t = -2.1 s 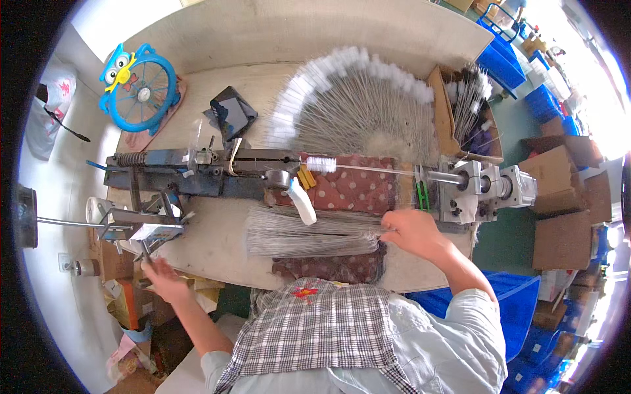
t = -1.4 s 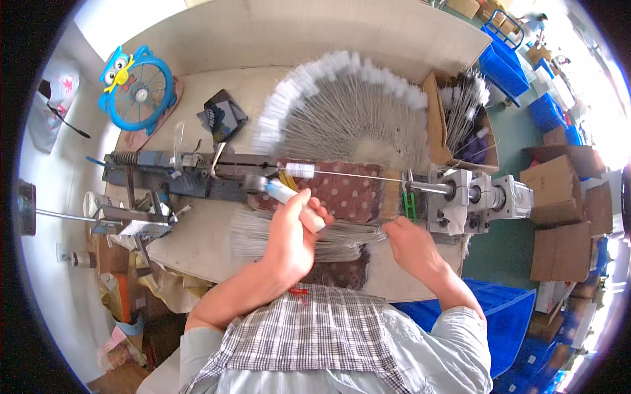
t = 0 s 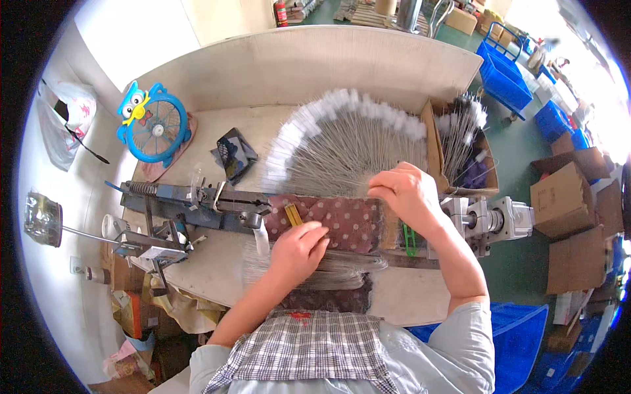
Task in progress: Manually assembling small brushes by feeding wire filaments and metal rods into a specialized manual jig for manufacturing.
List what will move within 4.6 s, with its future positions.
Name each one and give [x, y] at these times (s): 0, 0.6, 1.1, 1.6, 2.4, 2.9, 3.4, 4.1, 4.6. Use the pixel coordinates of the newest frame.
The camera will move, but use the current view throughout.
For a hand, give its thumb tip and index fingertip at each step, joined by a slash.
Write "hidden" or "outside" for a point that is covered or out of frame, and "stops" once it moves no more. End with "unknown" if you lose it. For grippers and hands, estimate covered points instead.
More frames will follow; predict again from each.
white-wrapped lever handle: [261, 240] [261, 240] [265, 239] [278, 240] [267, 237] stops
small yellow clamp tool: [294, 215] [294, 215] [294, 215] [294, 215] [292, 225] [314, 226] [339, 210] [302, 200] [292, 211]
wire brush stem: [363, 191] [302, 213] [333, 211] [332, 217] [309, 214] stops
tuft of white bristles: hidden hidden hidden hidden [192, 246] [226, 242] [322, 214] [288, 206] [285, 208]
left hand: [326, 242]/[325, 231] [315, 249]/[324, 256] [252, 223]/[276, 240] [291, 230]/[293, 229] [188, 247]/[200, 248] [226, 249]/[230, 253] [316, 216]/[322, 217] [290, 213]/[298, 214] [285, 212]/[303, 217]
right hand: [374, 192]/[376, 187] [330, 220]/[332, 213] [277, 211]/[280, 206] [288, 215]/[288, 208] [295, 233]/[302, 221] [327, 228]/[323, 216] [349, 216]/[344, 205] [319, 200]/[317, 189] [300, 206]/[300, 203]

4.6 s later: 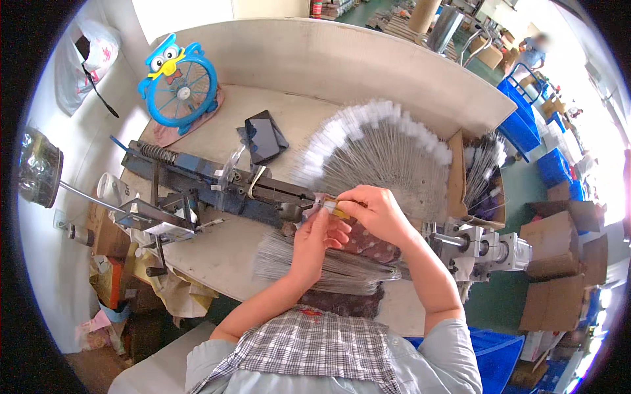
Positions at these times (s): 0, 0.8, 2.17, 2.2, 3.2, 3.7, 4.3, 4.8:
small yellow clamp tool: [340, 211] [336, 200] [335, 199] [335, 198] [337, 215] stops
tuft of white bristles: [328, 206] [329, 206] [334, 206] [334, 206] [347, 212] stops
left hand: [326, 210]/[341, 217] [324, 211]/[330, 207] [333, 212]/[334, 208] [334, 211]/[334, 209] [294, 208]/[330, 207] [281, 234]/[285, 224] [149, 251]/[160, 251] [270, 253]/[271, 245]
right hand: [346, 207]/[343, 203] [343, 221]/[341, 206] [352, 223]/[351, 207] [353, 222]/[352, 207] [362, 229]/[362, 222] [350, 263]/[349, 260] [349, 272]/[353, 271] [363, 275]/[364, 270]

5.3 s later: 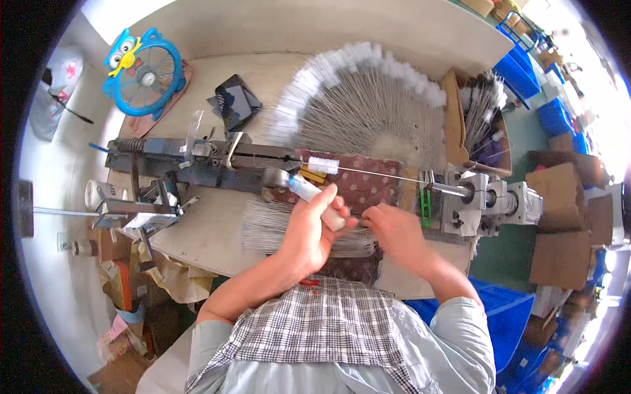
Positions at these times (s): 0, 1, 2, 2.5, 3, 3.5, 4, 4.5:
white-wrapped lever handle: [317, 202] [228, 190] [228, 190] [296, 198] [283, 191] [281, 199] stops
small yellow clamp tool: [313, 174] [313, 174] hidden hidden hidden [313, 185] [330, 200] [359, 170]
wire brush stem: [363, 171] [334, 106] hidden hidden hidden hidden hidden hidden
wire brush stem: hidden hidden [371, 173] [372, 173] [352, 169] stops
tuft of white bristles: [323, 165] [305, 90] hidden hidden hidden hidden hidden hidden
tuft of white bristles: hidden hidden hidden hidden hidden [187, 208] [211, 201] [338, 166]
left hand: [333, 187]/[334, 194] [371, 136]/[369, 137] [281, 204]/[293, 210] [297, 192]/[293, 200] [306, 195]/[299, 192] [184, 209]/[197, 210] [206, 209]/[210, 212] [336, 175]/[340, 177]
right hand: [372, 225]/[370, 221] [399, 226]/[396, 221] [295, 165]/[297, 160] [298, 167]/[300, 160] [321, 192]/[313, 173] [320, 192]/[321, 181] [351, 200]/[339, 187] [372, 175]/[369, 163]

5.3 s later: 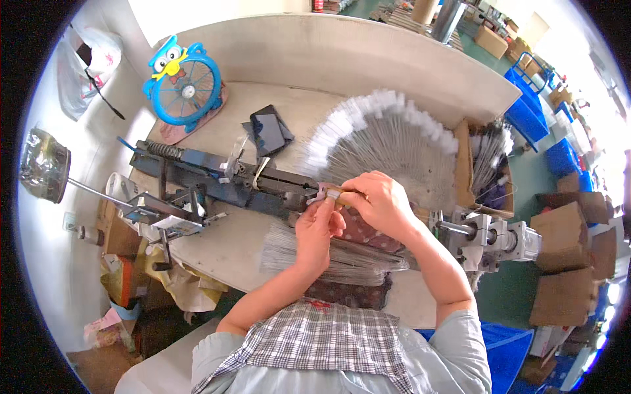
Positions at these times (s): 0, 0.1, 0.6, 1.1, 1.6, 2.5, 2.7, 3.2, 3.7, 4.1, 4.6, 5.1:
tuft of white bristles: [332, 194] [329, 195] [332, 195] [332, 195] [331, 196] [334, 198] [332, 195] [334, 195] [347, 199] stops
left hand: [328, 201]/[337, 205] [325, 200]/[338, 206] [322, 198]/[334, 199] [334, 203]/[335, 200] [333, 203]/[333, 202] [328, 203]/[327, 204] [333, 201]/[334, 198] [324, 199]/[333, 194] [291, 199]/[329, 196] [313, 219]/[322, 211] [149, 251]/[157, 253] [205, 245]/[210, 241]
right hand: [347, 195]/[347, 191] [346, 195]/[344, 193] [340, 204]/[343, 185] [349, 211]/[347, 195] [354, 213]/[352, 197] [346, 210]/[347, 192] [350, 208]/[350, 194] [351, 210]/[350, 195] [360, 217]/[362, 210] [375, 234]/[373, 224] [345, 266]/[349, 260] [373, 266]/[377, 261]

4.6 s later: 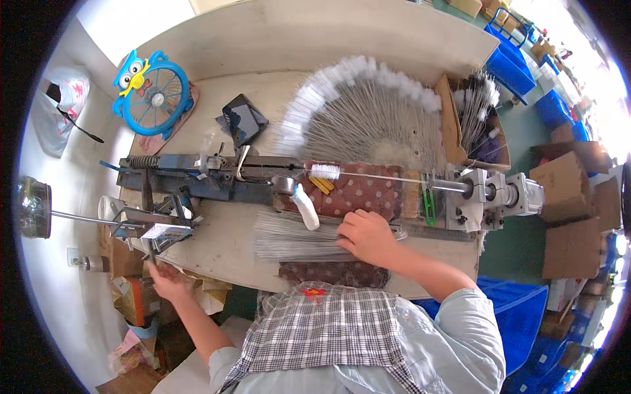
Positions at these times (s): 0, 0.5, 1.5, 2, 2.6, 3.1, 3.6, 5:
white-wrapped lever handle: [305, 207] [305, 207] [311, 207] [272, 180] [247, 196] [247, 196] [247, 196] [258, 199]
wire brush stem: [365, 176] [365, 176] [365, 176] [365, 176] [383, 178] [368, 174] hidden hidden
wire brush stem: hidden hidden hidden hidden hidden hidden [382, 111] [343, 169]
tuft of white bristles: [325, 171] [325, 171] [325, 171] [325, 171] [338, 184] [327, 169] hidden hidden
left hand: [148, 264]/[157, 264] [199, 246]/[203, 241] [323, 200]/[321, 201] [274, 184]/[306, 196] [395, 200]/[401, 184] [416, 183]/[416, 182] [385, 177]/[389, 163] [257, 203]/[273, 202]
right hand: [341, 242]/[343, 235] [369, 238]/[373, 232] [360, 232]/[363, 228] [360, 217]/[363, 215] [403, 226]/[399, 216] [465, 232]/[461, 225] [438, 162]/[434, 150] [306, 175]/[309, 170]

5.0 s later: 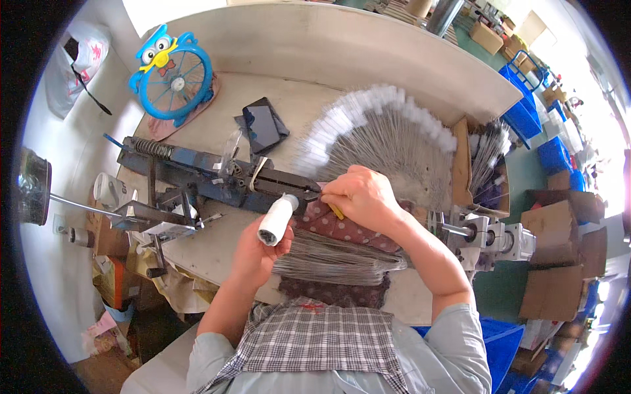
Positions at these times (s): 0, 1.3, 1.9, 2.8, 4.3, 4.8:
white-wrapped lever handle: [277, 219] [309, 229] [309, 229] hidden hidden hidden
small yellow clamp tool: [336, 210] [336, 220] [357, 209] [357, 199] [340, 194] [333, 189]
tuft of white bristles: hidden [202, 223] [248, 230] [330, 194] stops
left hand: [271, 219]/[287, 220] [206, 224]/[217, 227] [244, 237]/[249, 238] [328, 203]/[334, 206] [334, 202]/[336, 198] [330, 202]/[334, 197]
right hand: [326, 199]/[328, 194] [341, 226]/[341, 217] [373, 214]/[370, 202] [370, 206]/[369, 195] [356, 211]/[354, 199] [349, 213]/[346, 196]

